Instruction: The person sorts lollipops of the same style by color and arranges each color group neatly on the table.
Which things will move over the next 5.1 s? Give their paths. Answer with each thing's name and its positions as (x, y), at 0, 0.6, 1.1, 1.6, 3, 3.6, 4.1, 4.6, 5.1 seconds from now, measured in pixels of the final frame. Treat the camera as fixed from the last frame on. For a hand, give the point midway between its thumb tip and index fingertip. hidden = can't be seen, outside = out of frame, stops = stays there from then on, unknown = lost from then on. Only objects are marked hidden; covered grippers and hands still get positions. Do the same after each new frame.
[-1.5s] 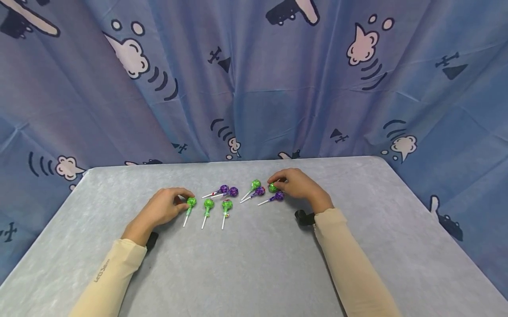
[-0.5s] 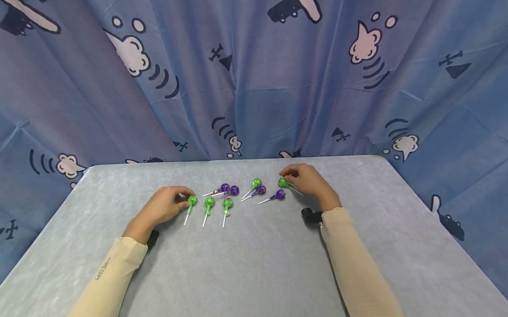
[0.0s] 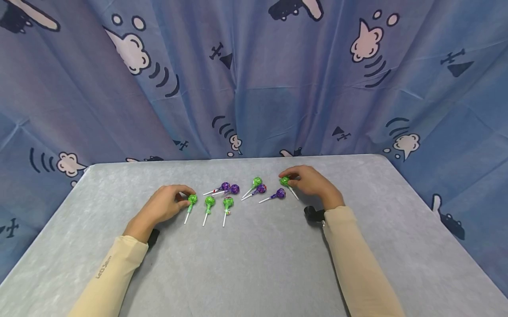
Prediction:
green lollipop: (287, 184) (286, 186) (285, 186) (285, 186) (284, 182) (275, 186) (267, 189) (261, 192) (257, 195)
right hand: (292, 180) (295, 180) (292, 180) (292, 180) (293, 177) (284, 181) (275, 185) (269, 188) (265, 192)

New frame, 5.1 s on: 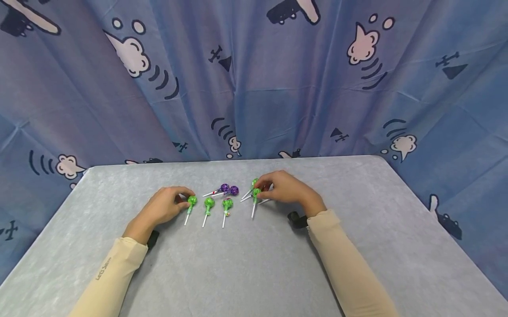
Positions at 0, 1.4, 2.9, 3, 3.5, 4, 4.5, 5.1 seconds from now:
green lollipop: (256, 196) (244, 205) stops
right hand: (263, 193) (252, 200) (254, 201) (254, 197) (262, 182) (262, 177) (260, 180) (259, 180)

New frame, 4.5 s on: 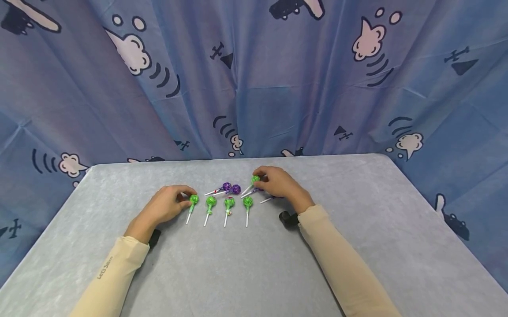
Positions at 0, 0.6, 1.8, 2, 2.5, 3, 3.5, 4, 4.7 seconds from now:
right hand: (262, 179) (262, 179) (262, 177) (262, 177) (263, 176) (262, 176) (261, 177) (269, 182) (266, 192)

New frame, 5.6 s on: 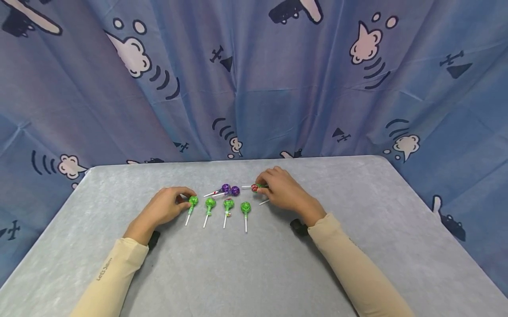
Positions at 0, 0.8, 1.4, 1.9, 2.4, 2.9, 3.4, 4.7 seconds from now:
green lollipop: (256, 188) (256, 200) (266, 188) (269, 204) (275, 200) (273, 202) (271, 206) (266, 207)
right hand: (265, 189) (263, 200) (272, 192) (276, 208) (279, 203) (279, 202) (276, 200) (273, 204)

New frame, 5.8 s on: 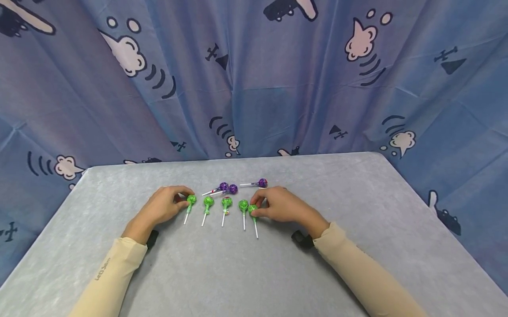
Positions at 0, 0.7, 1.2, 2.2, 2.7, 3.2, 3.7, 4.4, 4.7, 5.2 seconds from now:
green lollipop: (254, 212) (261, 205) stops
right hand: (261, 210) (268, 203) (270, 200) (290, 192) stops

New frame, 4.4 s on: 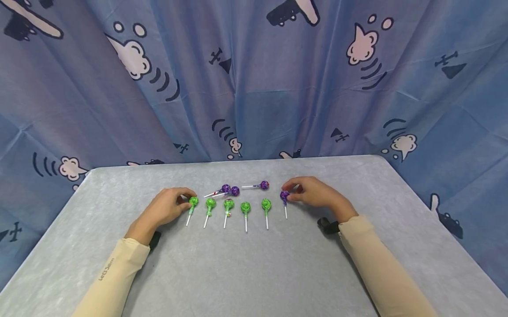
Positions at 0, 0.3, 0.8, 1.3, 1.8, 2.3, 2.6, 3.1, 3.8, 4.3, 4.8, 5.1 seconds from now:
purple lollipop: (284, 198) (284, 199) (284, 198) (283, 196) (278, 196) (258, 198) (244, 201) (212, 206) (192, 215) (187, 226) stops
right hand: (293, 193) (292, 194) (292, 194) (290, 192) (285, 193) (265, 196) (252, 198) (221, 204) (200, 213) (197, 224) stops

